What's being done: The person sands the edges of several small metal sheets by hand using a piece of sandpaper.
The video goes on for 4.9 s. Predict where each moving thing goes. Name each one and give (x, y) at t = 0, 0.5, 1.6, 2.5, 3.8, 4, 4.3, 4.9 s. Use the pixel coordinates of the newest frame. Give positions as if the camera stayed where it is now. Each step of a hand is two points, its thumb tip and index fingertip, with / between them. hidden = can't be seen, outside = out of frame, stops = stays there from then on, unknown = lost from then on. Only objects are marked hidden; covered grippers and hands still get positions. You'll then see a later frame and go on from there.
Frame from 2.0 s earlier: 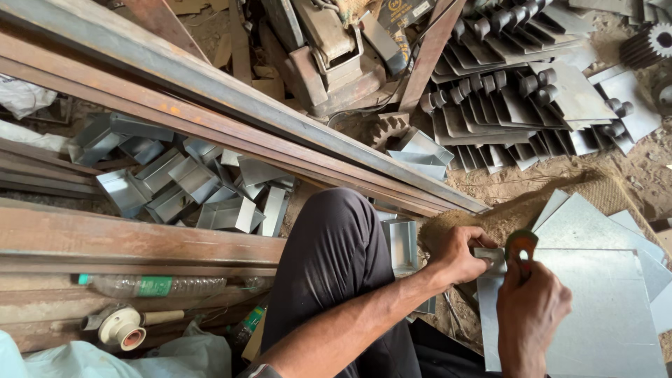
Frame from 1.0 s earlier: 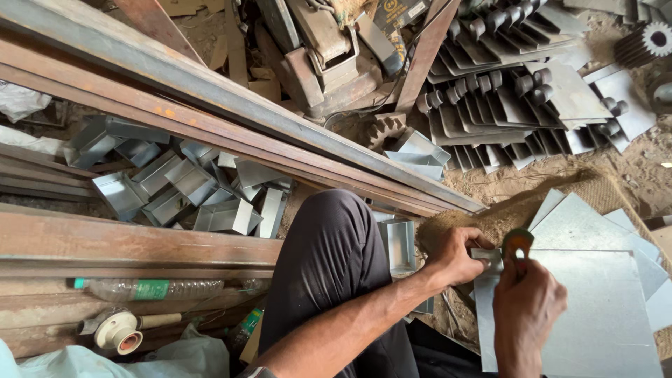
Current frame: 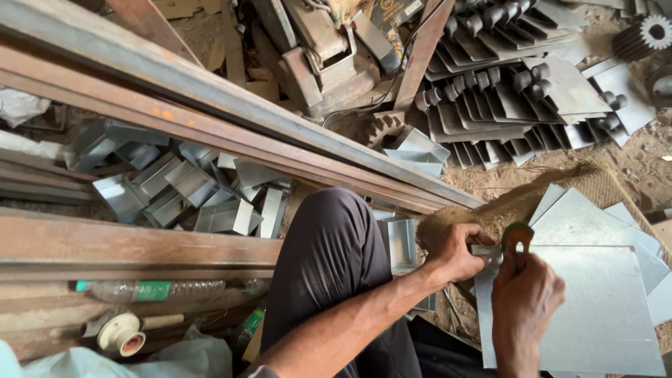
broken green and orange abrasive disc: (517, 240) (519, 245) (522, 245) (522, 261) (519, 238) (524, 261) (519, 238) (517, 239)
right hand: (514, 253)/(512, 271) (515, 258)/(516, 269) (514, 262)/(518, 279) (515, 274)/(520, 282) (513, 256)/(519, 268) (517, 274)/(522, 282) (512, 252)/(514, 266) (511, 253)/(513, 264)

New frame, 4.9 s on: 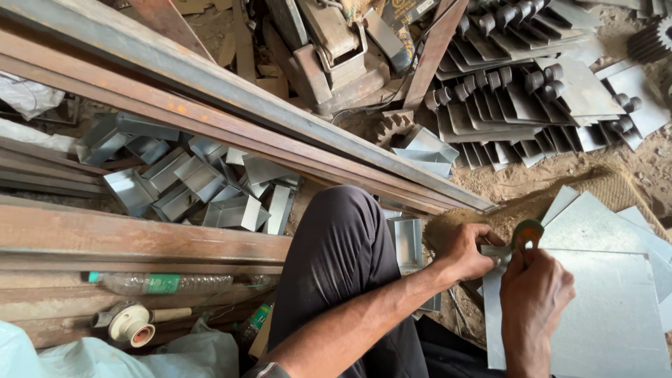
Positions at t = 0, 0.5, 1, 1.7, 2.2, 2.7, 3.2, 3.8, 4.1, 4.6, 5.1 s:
broken green and orange abrasive disc: (526, 237) (529, 242) (524, 232) (527, 251) (526, 246) (526, 241) (523, 229) (532, 252) (525, 226) outside (570, 304)
small square metal piece: (496, 254) (497, 254) (493, 251) (496, 254) (495, 253) (496, 251) (490, 244) (498, 244) (493, 246) (464, 207) (497, 235)
large galvanized metal sheet: (580, 312) (582, 312) (577, 310) (580, 309) (578, 309) (580, 308) (571, 302) (586, 300) (577, 307) (576, 285) (594, 295)
left hand: (498, 260)/(501, 249) (500, 261)/(501, 250) (497, 259)/(500, 247) (502, 256)/(500, 246) (499, 254)/(500, 244) (502, 253)/(502, 241) (494, 253)/(494, 239) (494, 250)/(499, 236) (495, 251)/(499, 236) (460, 211)/(460, 210) (493, 236)/(482, 243)
right hand: (520, 251)/(522, 263) (524, 258)/(527, 268) (520, 248)/(523, 254) (519, 267)/(524, 269) (522, 263)/(522, 274) (521, 256)/(524, 268) (523, 252)/(523, 256) (525, 266)/(524, 271) (529, 242)/(532, 247) (647, 331)/(646, 339) (563, 315)/(575, 312)

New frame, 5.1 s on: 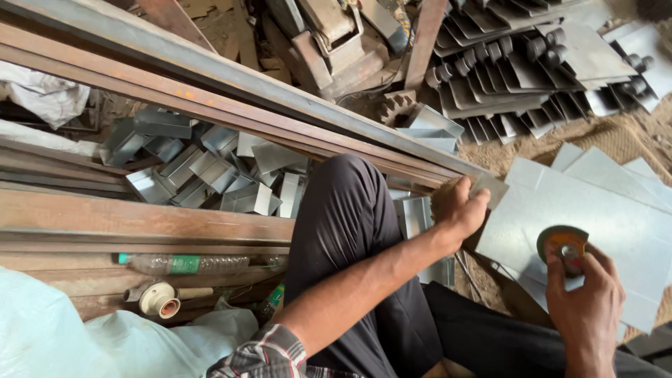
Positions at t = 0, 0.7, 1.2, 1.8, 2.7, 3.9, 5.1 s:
large galvanized metal sheet: (583, 235) (575, 228) stops
left hand: (485, 191)/(475, 200) (488, 198)/(482, 203) (489, 199)/(485, 201) stops

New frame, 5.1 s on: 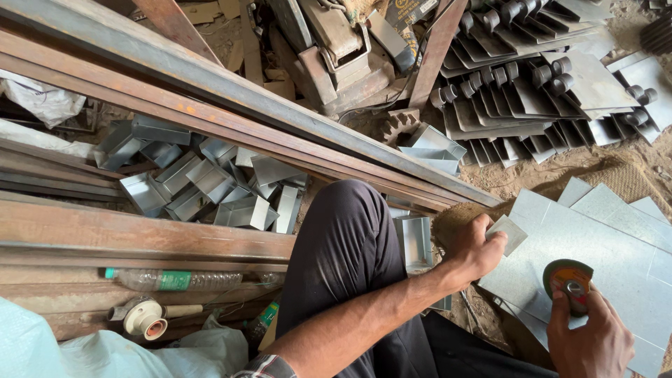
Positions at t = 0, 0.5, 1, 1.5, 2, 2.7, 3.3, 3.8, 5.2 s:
right hand: (562, 299)/(579, 288) (563, 298)/(578, 288) (563, 300)/(579, 290) (564, 301)/(574, 287) (568, 301)/(579, 309) (564, 293)/(574, 298) (557, 292)/(568, 282) (563, 296)/(573, 307) (557, 296)/(574, 290)

